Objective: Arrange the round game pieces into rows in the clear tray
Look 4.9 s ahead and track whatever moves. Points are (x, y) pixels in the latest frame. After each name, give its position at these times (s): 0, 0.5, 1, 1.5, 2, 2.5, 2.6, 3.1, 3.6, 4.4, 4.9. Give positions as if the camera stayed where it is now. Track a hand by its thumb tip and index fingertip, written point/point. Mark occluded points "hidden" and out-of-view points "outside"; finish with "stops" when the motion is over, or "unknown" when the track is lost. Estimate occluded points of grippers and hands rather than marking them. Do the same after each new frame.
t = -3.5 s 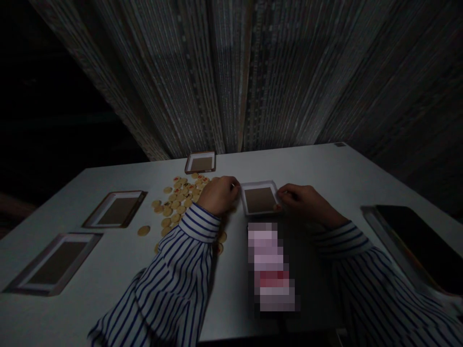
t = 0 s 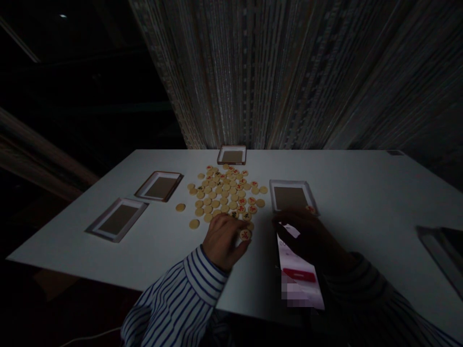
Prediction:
round wooden game piece with red character: (246, 234) (245, 232) (245, 229) (260, 220) (284, 204) (288, 195) (288, 196) (292, 202) stops
left hand: (245, 240)/(247, 226) (244, 238)/(247, 226) (245, 234)/(248, 221) (259, 226)/(263, 213) (283, 208)/(287, 195) (287, 199)/(291, 187) (286, 200)/(288, 189) (291, 204)/(293, 195) (291, 209)/(291, 197) (286, 204)/(291, 203) (287, 204)/(289, 201)
right hand: (276, 224)/(273, 227) (282, 221)/(278, 221) (291, 212)/(288, 213) (300, 206)/(296, 208) (308, 202)/(304, 204) (315, 195)/(309, 199) (312, 195)/(307, 195) (302, 203)/(303, 202) (299, 204)/(297, 203) (301, 206)/(293, 204) (299, 206)/(291, 203)

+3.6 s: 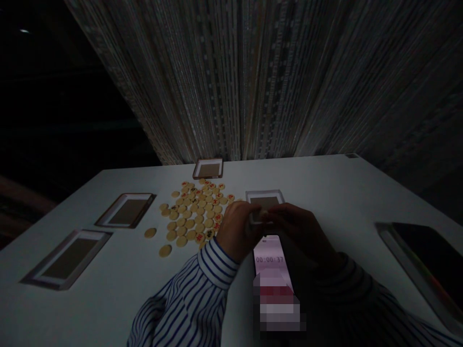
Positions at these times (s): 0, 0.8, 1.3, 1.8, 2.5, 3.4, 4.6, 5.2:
round wooden game piece with red character: (263, 215) (263, 215) (261, 215) (259, 212) (261, 212) (262, 215) (263, 216) (274, 209)
left hand: (262, 222)/(261, 210) (257, 217)/(263, 216) (259, 218)/(261, 214) (256, 212)/(252, 208) (261, 213)/(257, 208) (261, 213)/(260, 212) (263, 216)/(260, 214) (247, 214)/(252, 211)
right hand: (268, 217)/(267, 217) (270, 219)/(263, 218) (268, 219)/(261, 217) (268, 218)/(261, 215) (268, 218)/(264, 213) (268, 218)/(262, 215) (265, 223)/(258, 217) (277, 216)/(273, 205)

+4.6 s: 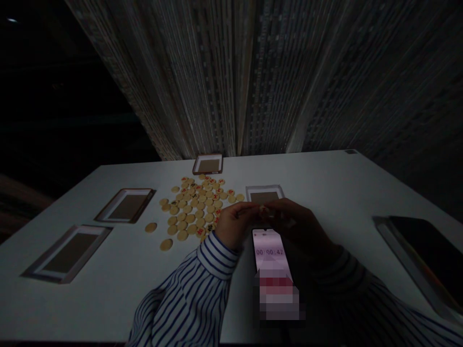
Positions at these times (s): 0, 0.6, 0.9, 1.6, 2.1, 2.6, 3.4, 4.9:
round wooden game piece with red character: (264, 210) (275, 203) (275, 200) (277, 201) (276, 207) (273, 209) stops
left hand: (264, 210)/(261, 208) (248, 209)/(253, 205) (251, 213)/(255, 210) (250, 222)/(256, 216) stops
right hand: (266, 217)/(259, 211) (277, 210)/(274, 199) (277, 207)/(274, 197) (277, 203)/(275, 200) (276, 212)/(274, 211) (274, 214)/(270, 216) stops

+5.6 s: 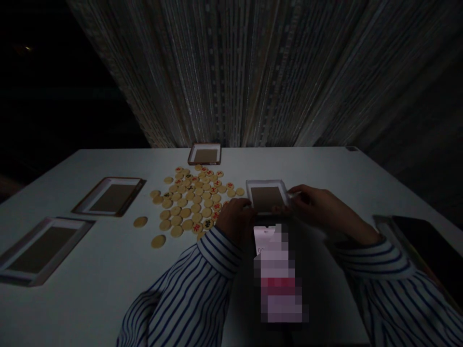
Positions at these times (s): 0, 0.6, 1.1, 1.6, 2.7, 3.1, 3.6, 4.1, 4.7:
left hand: (254, 216)/(255, 214) (252, 216)/(255, 214) (248, 209)/(252, 206) (244, 201)/(247, 202) (240, 203)/(243, 204) (207, 212)/(211, 210) (178, 232)/(181, 229) (176, 242)/(180, 238) (189, 229)/(193, 226)
right hand: (293, 199)/(287, 195) (293, 204)/(286, 197) (302, 190)/(298, 190) (293, 199)/(288, 200) (290, 203)/(281, 198) (289, 204)/(281, 200) (284, 206)/(278, 202) (282, 210)/(275, 205) (269, 207)/(263, 203)

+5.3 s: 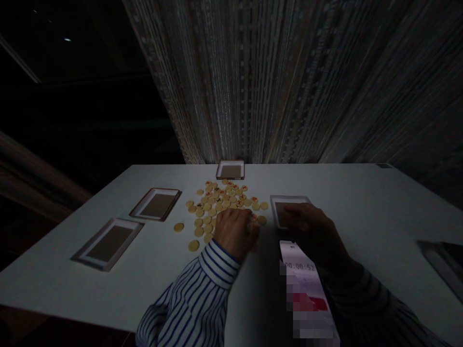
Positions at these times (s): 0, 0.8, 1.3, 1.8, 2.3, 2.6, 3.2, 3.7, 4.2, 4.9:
round wooden game piece with red character: (257, 225) (261, 220) (262, 220) (261, 220) (257, 216) (259, 214) (291, 206) (294, 218) hidden hidden
left hand: (255, 227)/(251, 216) (256, 228)/(256, 221) (256, 228)/(256, 222) (257, 222)/(257, 212) (260, 218)/(256, 211) (259, 217)/(257, 208) (289, 210)/(290, 197) (290, 218)/(291, 209) (297, 227)/(297, 216) (288, 218)/(294, 217)
right hand: (286, 215)/(280, 213) (288, 222)/(280, 217) (289, 221)/(282, 216) (291, 219)/(284, 214) (297, 214)/(291, 211) (306, 210)/(297, 206) (319, 205)/(310, 200) (309, 214)/(308, 213) (302, 222)/(304, 224) (307, 220)/(303, 223)

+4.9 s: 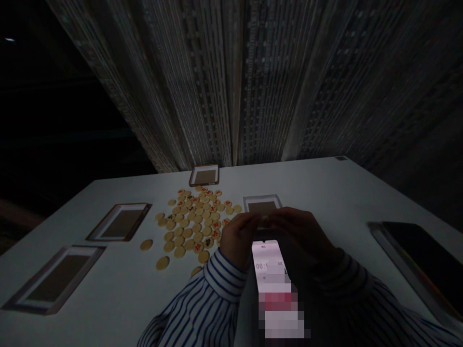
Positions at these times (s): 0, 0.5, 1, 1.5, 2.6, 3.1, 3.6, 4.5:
left hand: (255, 220)/(261, 217) (263, 222)/(266, 221) (263, 219)/(262, 217) (264, 218)/(263, 214) (265, 220)/(263, 219) (248, 217)/(252, 212) (246, 221)/(251, 216) (247, 224)/(250, 219)
right hand: (270, 219)/(267, 222) (270, 222)/(266, 222) (273, 220)/(267, 217) (269, 222)/(260, 213) (265, 226)/(260, 226) (271, 219)/(266, 209) (266, 217)/(263, 215) (267, 225)/(265, 227)

